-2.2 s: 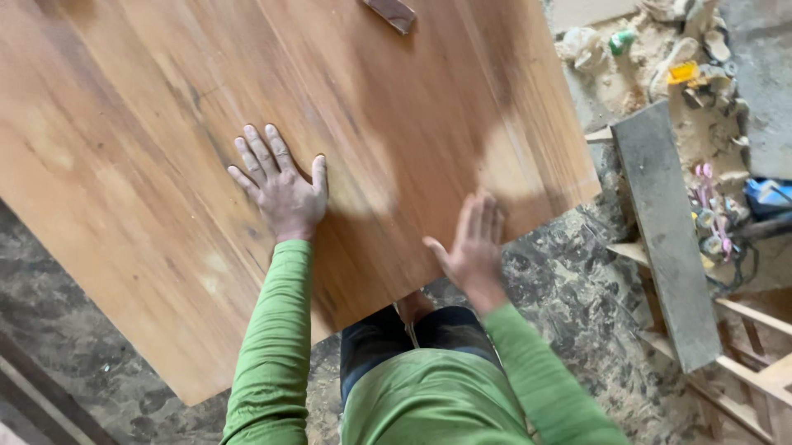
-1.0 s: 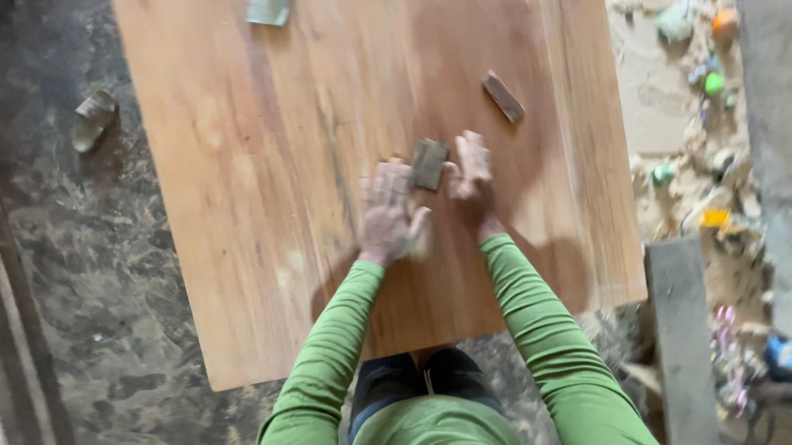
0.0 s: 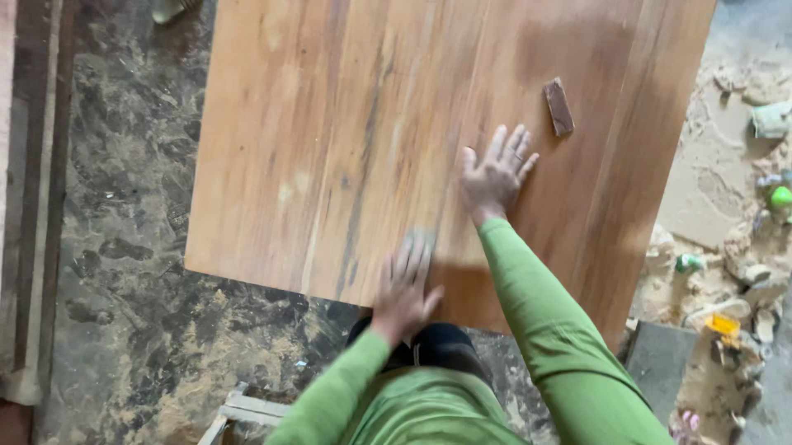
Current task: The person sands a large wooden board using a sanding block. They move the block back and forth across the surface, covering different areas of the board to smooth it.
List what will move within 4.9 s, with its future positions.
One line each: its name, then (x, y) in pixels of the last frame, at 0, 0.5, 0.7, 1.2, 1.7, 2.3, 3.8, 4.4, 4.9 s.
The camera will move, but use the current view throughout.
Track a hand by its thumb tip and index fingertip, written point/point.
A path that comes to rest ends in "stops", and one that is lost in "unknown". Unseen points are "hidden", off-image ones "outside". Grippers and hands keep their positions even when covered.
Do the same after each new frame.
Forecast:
small folded grey-green sandpaper pad: (417, 247) (390, 171) (342, 247) (333, 252) (363, 148) (385, 97) (295, 193) (340, 141) (320, 108)
left hand: (445, 286)/(427, 238) (422, 216)/(397, 171) (379, 273)/(350, 231) (373, 275)/(342, 234) (401, 203)/(369, 153) (425, 145)/(392, 94) (341, 215)/(301, 187) (370, 189)/(345, 143) (360, 161)/(327, 113)
right hand: (468, 151)/(506, 128) (457, 146)/(502, 120) (457, 150)/(501, 125) (456, 150)/(501, 125) (458, 150)/(503, 124) (459, 153)/(506, 126) (501, 143)/(548, 125) (437, 151)/(480, 120) (439, 149)/(481, 119)

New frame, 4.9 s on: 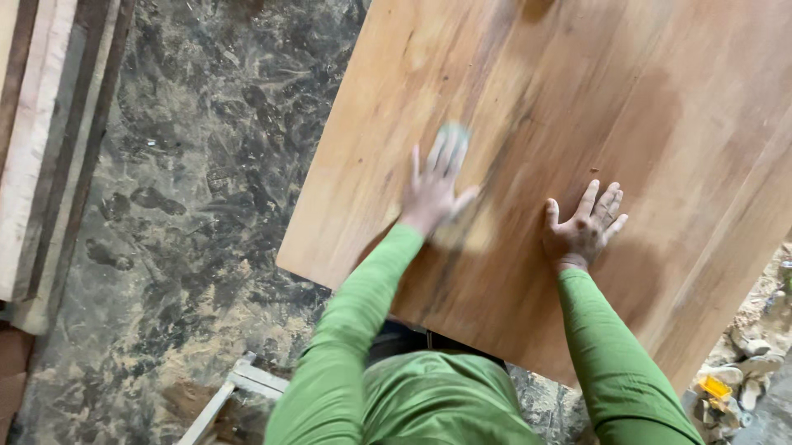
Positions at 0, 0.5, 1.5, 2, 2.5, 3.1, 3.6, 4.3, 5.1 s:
small folded grey-green sandpaper pad: (452, 142) (406, 195) (395, 255) (363, 230) (361, 161) (322, 203) (324, 199) (320, 209) (318, 205)
left hand: (474, 200)/(459, 148) (435, 233)/(418, 189) (416, 292)/(409, 249) (384, 278)/(373, 231) (386, 215)/(369, 166) (353, 246)/(332, 199) (353, 243)/(333, 197) (337, 256)/(329, 208) (332, 252)/(324, 199)
right hand: (549, 201)/(599, 183) (533, 198)/(582, 178) (456, 207)/(497, 180) (454, 203)/(492, 179) (461, 203)/(499, 179) (464, 198)/(501, 172) (462, 206)/(498, 182) (372, 187)/(420, 171) (370, 188)/(416, 170)

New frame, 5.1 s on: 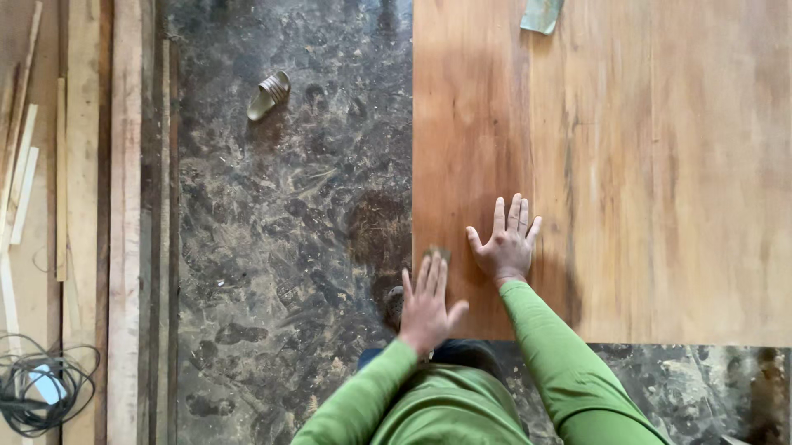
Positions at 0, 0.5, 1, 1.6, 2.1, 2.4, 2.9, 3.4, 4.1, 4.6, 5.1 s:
small folded grey-green sandpaper pad: (436, 262) (436, 271) (438, 239) (434, 227) (433, 243) (431, 202) (430, 203) (446, 215) (440, 184) (441, 145) (432, 188)
left hand: (465, 298)/(439, 254) (467, 304)/(440, 257) (471, 279)/(442, 235) (468, 272)/(438, 228) (465, 284)/(437, 240) (464, 247)/(434, 207) (464, 250)/(434, 209) (477, 261)/(451, 218) (401, 257)/(404, 247) (393, 229)/(413, 235) (407, 201)/(424, 206)
right hand: (469, 231)/(503, 199) (469, 226)/(505, 197) (468, 229)/(504, 201) (469, 230)/(505, 202) (468, 228)/(503, 200) (468, 225)/(503, 197) (468, 224)/(501, 197) (480, 232)/(506, 208) (406, 221)/(433, 183) (404, 182)/(437, 147) (403, 216)/(429, 181)

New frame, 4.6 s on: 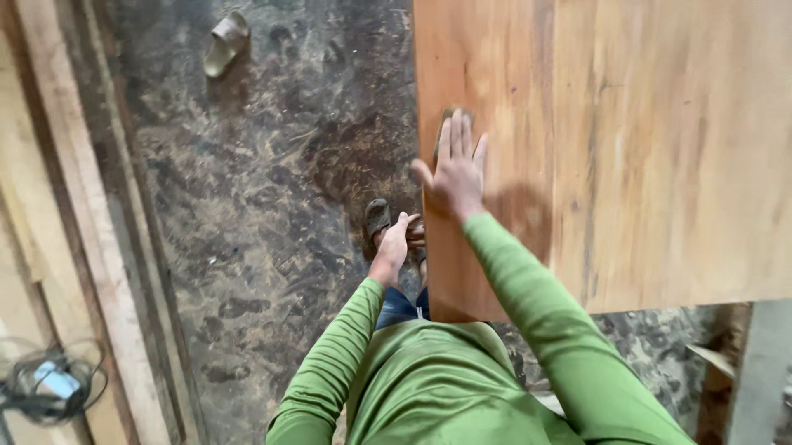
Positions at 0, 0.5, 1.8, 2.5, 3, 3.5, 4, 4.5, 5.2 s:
small folded grey-green sandpaper pad: (455, 127) (446, 176) (450, 206) (441, 180) (432, 183) (439, 163) (450, 216) (434, 145) (432, 117)
left hand: (402, 217)/(422, 219) (414, 185)/(432, 188) (424, 235)/(431, 229) (410, 229)/(430, 238) (405, 233)/(428, 247) (410, 237)/(431, 246) (422, 235)/(426, 225) (414, 215)/(425, 212) (446, 233)/(425, 192)
right hand: (415, 172)/(450, 130) (415, 207)/(442, 167) (421, 237)/(450, 197) (410, 214)/(448, 178) (400, 216)/(438, 177) (401, 205)/(439, 162) (423, 250)/(447, 208) (406, 187)/(430, 142) (401, 171)/(433, 126)

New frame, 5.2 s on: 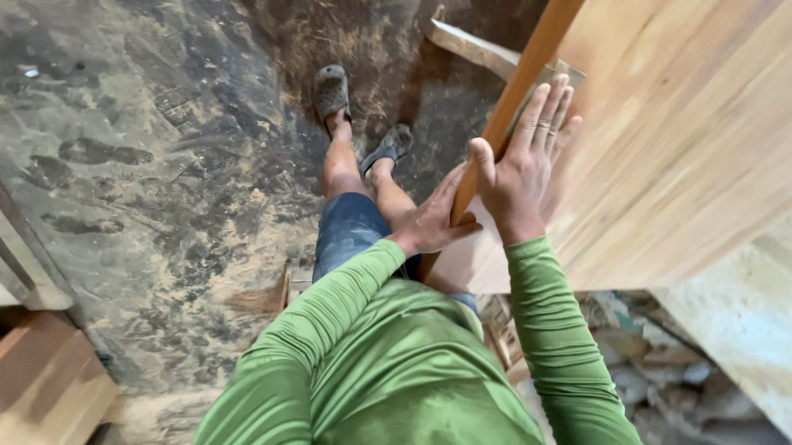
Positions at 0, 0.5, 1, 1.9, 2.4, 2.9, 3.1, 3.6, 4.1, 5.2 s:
small folded grey-green sandpaper pad: (552, 90) (564, 71) hidden hidden hidden hidden (521, 215) (523, 223) (532, 288) (581, 289)
left hand: (479, 229)/(467, 162) (481, 203)/(469, 144) (608, 117)/(605, 38) (587, 96)/outside (563, 164)/(552, 64) (513, 253)/(529, 202) (517, 260)/(530, 217) (509, 243)/(535, 230) (492, 276)/(496, 249) (582, 231)/(597, 201)
right hand: (467, 149)/(540, 100) (500, 121)/(575, 68) unknown

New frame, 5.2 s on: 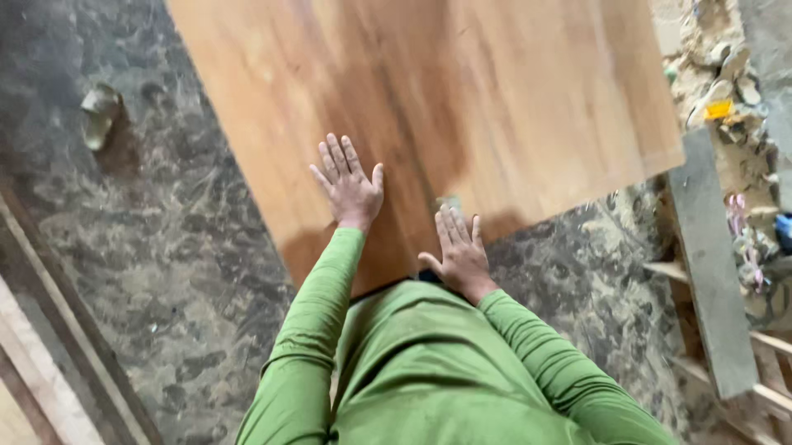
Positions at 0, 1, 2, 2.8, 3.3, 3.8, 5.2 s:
small folded grey-green sandpaper pad: (449, 211) (472, 65) (448, 27) (441, 16) (445, 22) outside (476, 107)
left hand: (381, 166)/(342, 138) (399, 88)/(356, 64) stops
right hand: (419, 249)/(442, 206) (438, 115)/(462, 61) (417, 80)/(439, 27) (408, 67)/(433, 16) (408, 69)/(435, 19) (405, 55)/(431, 5) (484, 110)/(491, 94)

